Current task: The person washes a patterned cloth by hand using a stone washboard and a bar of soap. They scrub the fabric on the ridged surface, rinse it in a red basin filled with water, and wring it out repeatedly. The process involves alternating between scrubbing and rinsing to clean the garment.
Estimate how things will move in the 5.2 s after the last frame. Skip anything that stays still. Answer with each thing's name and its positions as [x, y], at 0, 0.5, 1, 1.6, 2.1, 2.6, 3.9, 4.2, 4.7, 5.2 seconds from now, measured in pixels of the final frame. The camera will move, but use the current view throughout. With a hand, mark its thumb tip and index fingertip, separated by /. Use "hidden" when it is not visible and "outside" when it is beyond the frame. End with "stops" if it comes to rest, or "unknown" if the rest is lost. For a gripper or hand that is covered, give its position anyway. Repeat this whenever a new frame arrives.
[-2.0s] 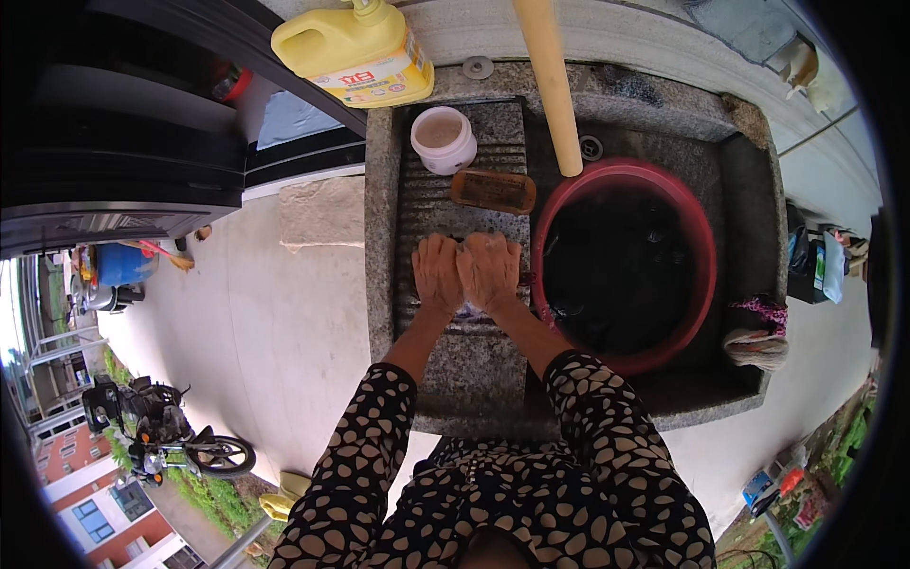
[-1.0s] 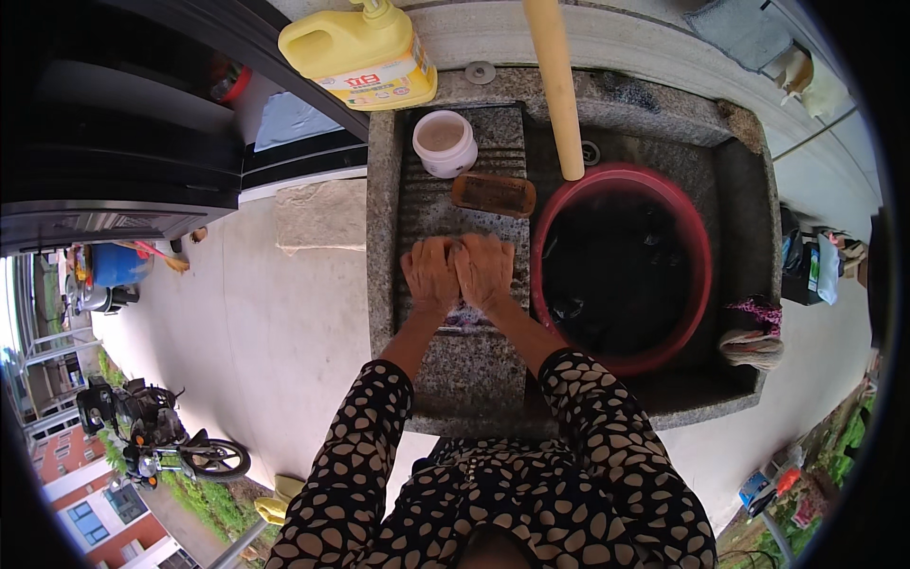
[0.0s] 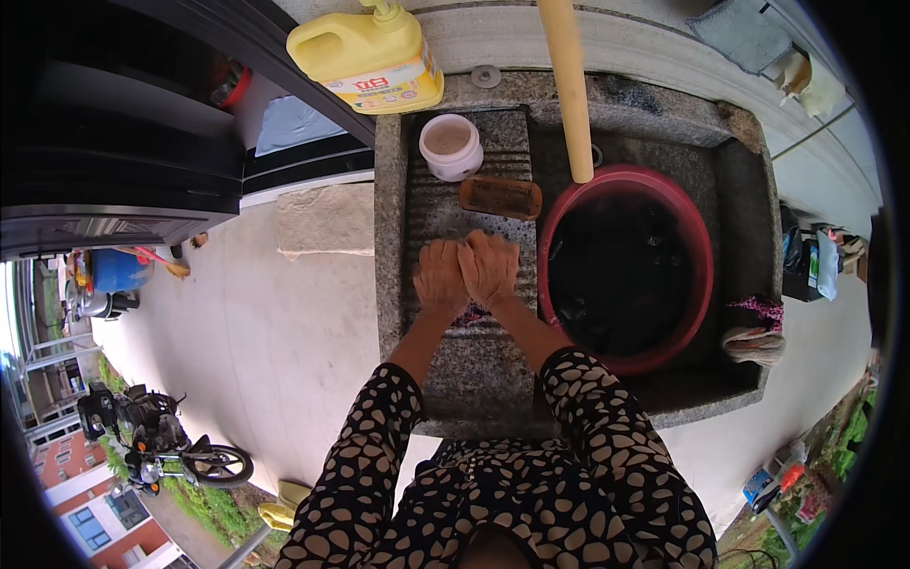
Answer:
red and black patterned cloth: [472, 309] [458, 304] [460, 333] [473, 325] [478, 318] [467, 319] [460, 303] [476, 293] [478, 267] [475, 299]
wooden scrub brush: [500, 196] [500, 196] [500, 196] [500, 196] [500, 196] [500, 196] [500, 196] [495, 188] [445, 301] [532, 323]
left hand: [468, 267]/[454, 252] [463, 316]/[454, 312] [484, 349]/[469, 337] [479, 303]/[461, 301] [481, 308]/[459, 291] [438, 342]/[419, 324] [456, 382]/[448, 367] [467, 380]/[458, 365] [470, 380]/[456, 354] [485, 375]/[444, 331]
right hand: [456, 258]/[465, 255] [462, 321]/[471, 317] [472, 328]/[482, 330] [469, 282]/[476, 286] [476, 277]/[485, 282] [511, 239]/[523, 260] [519, 301]/[509, 284] [506, 205]/[500, 177] [453, 320]/[463, 282] [540, 314]/[540, 240]

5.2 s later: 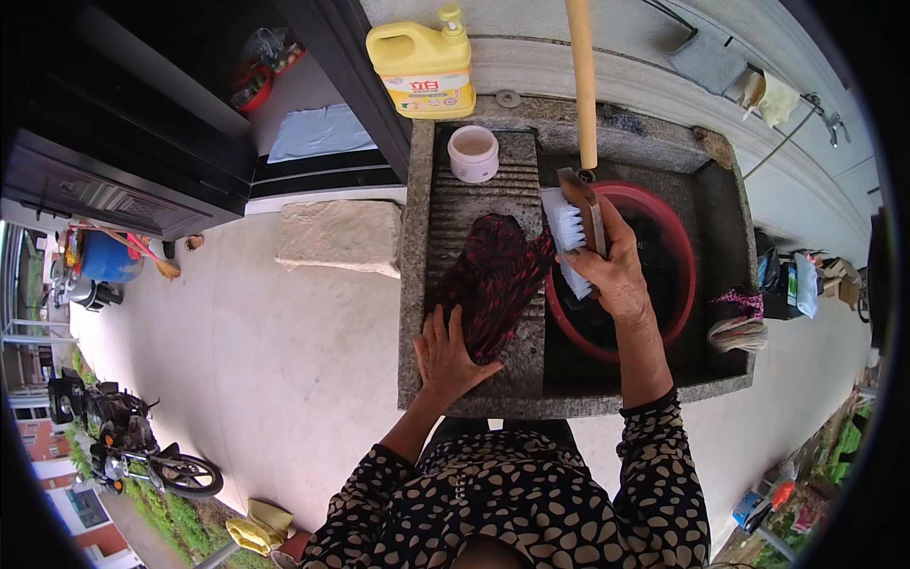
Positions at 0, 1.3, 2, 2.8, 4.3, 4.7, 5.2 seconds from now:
red and black patterned cloth: [489, 284] [476, 296] [477, 306] [490, 293] [491, 304] [494, 264] [482, 267]
wooden scrub brush: [576, 230] [505, 232] [488, 233] [590, 279] [485, 236] [461, 299] [483, 290]
left hand: [494, 359]/[459, 312] [480, 371]/[484, 357] [481, 372]/[483, 356] [484, 257]/[482, 248] [508, 389]/[517, 368] [507, 395]/[517, 370] [480, 376]/[483, 345]
right hand: [568, 255]/[565, 200] [492, 251]/[491, 221] [479, 252]/[478, 223] [608, 262]/[590, 258] [482, 257]/[475, 228] [462, 306]/[449, 277] [483, 304]/[476, 272]

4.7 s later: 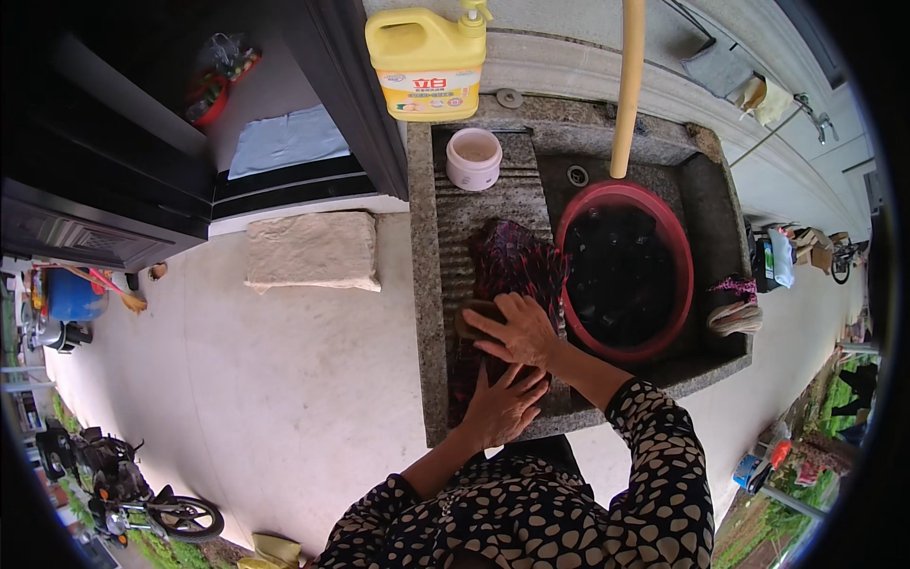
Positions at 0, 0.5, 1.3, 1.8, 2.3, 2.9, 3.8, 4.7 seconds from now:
red and black patterned cloth: [509, 277] [498, 282] [510, 303] [503, 305] [498, 315] [505, 286] [563, 268] [506, 310]
wooden scrub brush: [486, 321] [510, 310] [534, 224] [587, 264] [507, 240] [501, 322] [586, 273] [500, 243]
left hand: [536, 412]/[543, 386] [505, 396]/[508, 365] [517, 405]/[504, 391] [494, 406]/[500, 388] [517, 398]/[514, 381] [525, 410]/[516, 406] [540, 247]/[552, 240] [517, 388]/[514, 359]
right hand: [481, 326]/[468, 298] [504, 322]/[500, 291] [525, 222]/[529, 194] [600, 250]/[579, 245] [501, 256]/[500, 227] [499, 347]/[485, 317] [608, 251]/[578, 251] [493, 264]/[490, 232]

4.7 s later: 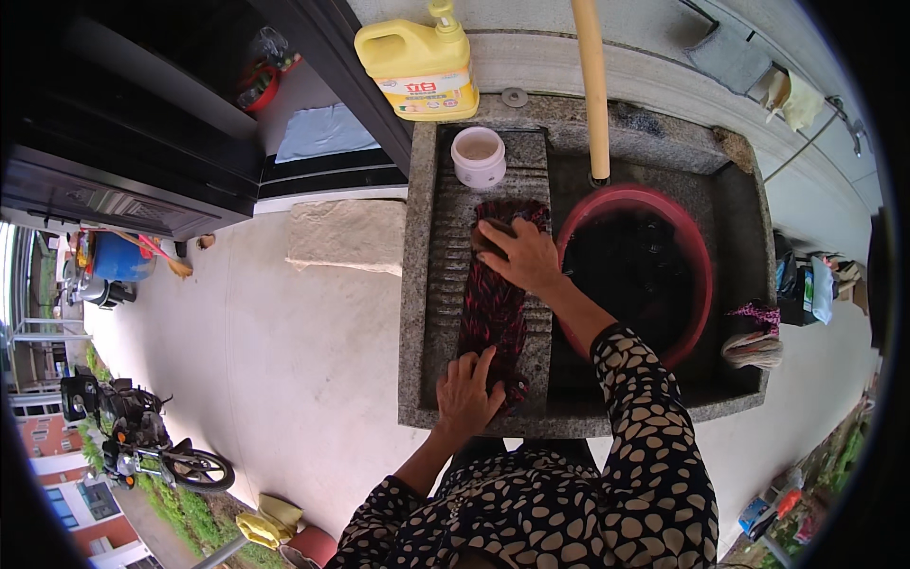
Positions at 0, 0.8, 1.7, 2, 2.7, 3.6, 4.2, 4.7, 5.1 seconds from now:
red and black patterned cloth: [493, 306] [506, 306] [501, 318] [495, 299] [479, 322] [494, 286] [504, 289] [483, 333] [496, 295]
wooden scrub brush: [495, 239] [514, 210] [510, 262] [589, 234] [505, 298] [468, 339] [594, 281] [495, 297] [470, 340]
left hand: [494, 384]/[494, 355] [502, 392]/[506, 374] [482, 398]/[477, 393] [481, 395]/[470, 392] [523, 395]/[522, 392] [529, 409]/[504, 418] [491, 378]/[480, 348] [511, 407]/[504, 401] [522, 404]/[512, 395]
right hand: [486, 259]/[485, 228] [498, 222]/[502, 193] [501, 285]/[495, 250] [611, 214]/[594, 207] [501, 321]/[487, 295] [467, 330]/[451, 305] [585, 282]/[598, 259] [494, 325]/[476, 294] [472, 350]/[450, 324]

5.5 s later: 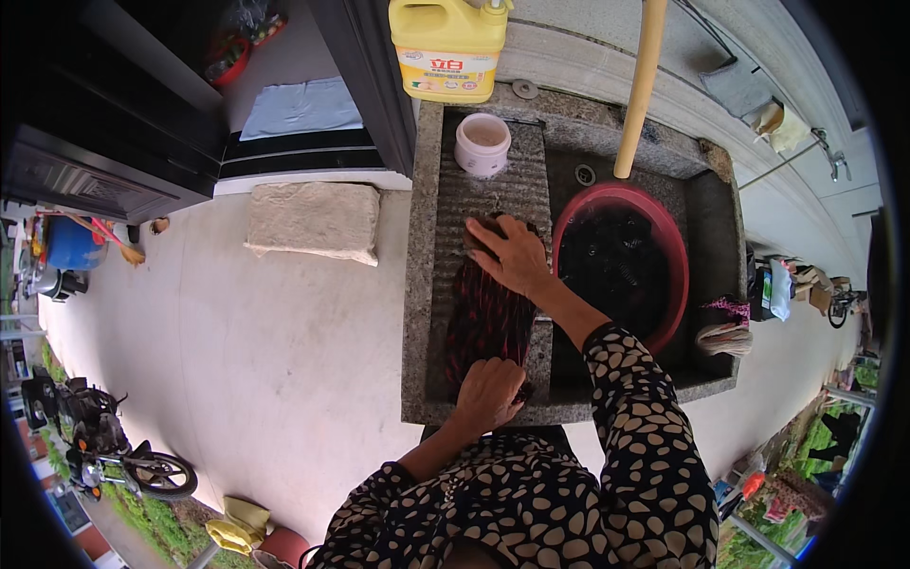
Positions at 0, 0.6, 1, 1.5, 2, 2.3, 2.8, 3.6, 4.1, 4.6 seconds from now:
red and black patterned cloth: [489, 313] [496, 290] [474, 300] [475, 278] [488, 279] [485, 277] [466, 321] [487, 299] [490, 300] [500, 298]
wooden scrub brush: [489, 235] [584, 254] [523, 287] [492, 236] [585, 279] [556, 261] [490, 294] [516, 203] [537, 213] [550, 217]
left hand: [523, 397]/[516, 388] [491, 375]/[469, 335] [486, 376]/[439, 346] [500, 286]/[502, 237] [487, 376]/[499, 333] [483, 378]/[502, 343] [486, 392]/[503, 358] [493, 391]/[505, 357] [490, 388]/[490, 363] [495, 391]/[499, 362]
right hand: [477, 268]/[469, 237] [574, 251]/[597, 234] [515, 308]/[514, 271] [488, 259]/[467, 237] [571, 287]/[583, 262] [540, 277]/[547, 249] [482, 319]/[475, 297] [499, 220]/[503, 199] [519, 231]/[523, 208] [536, 236]/[532, 214]

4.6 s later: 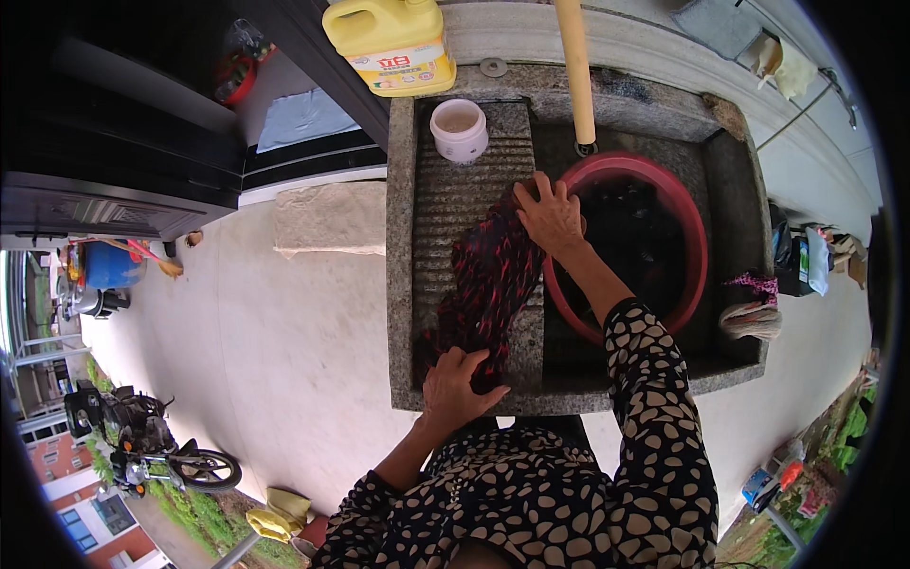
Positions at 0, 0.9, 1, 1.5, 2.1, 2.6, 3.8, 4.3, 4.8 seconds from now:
red and black patterned cloth: [489, 284] [487, 254] [486, 257] [476, 238] [489, 278] [493, 273] [479, 250] [495, 251] [500, 249]
wooden scrub brush: [532, 196] [619, 208] [614, 226] [508, 260] [484, 206] [496, 189] [515, 259] [468, 315] [583, 227]
left hand: [484, 379]/[485, 349] [379, 210]/[375, 213] [437, 235]/[419, 222] [501, 340]/[507, 327] [499, 372]/[501, 362] [497, 369]/[496, 362] [503, 337]/[488, 302] [504, 372]/[508, 360] [509, 351]/[504, 328]
right hand: [520, 217]/[512, 195] [610, 211]/[605, 192] [604, 231]/[613, 203] [509, 282]/[501, 255] [474, 231]/[467, 205] [485, 211]/[480, 187] [520, 269]/[516, 243] [466, 318]/[452, 296] [571, 213]/[575, 195]

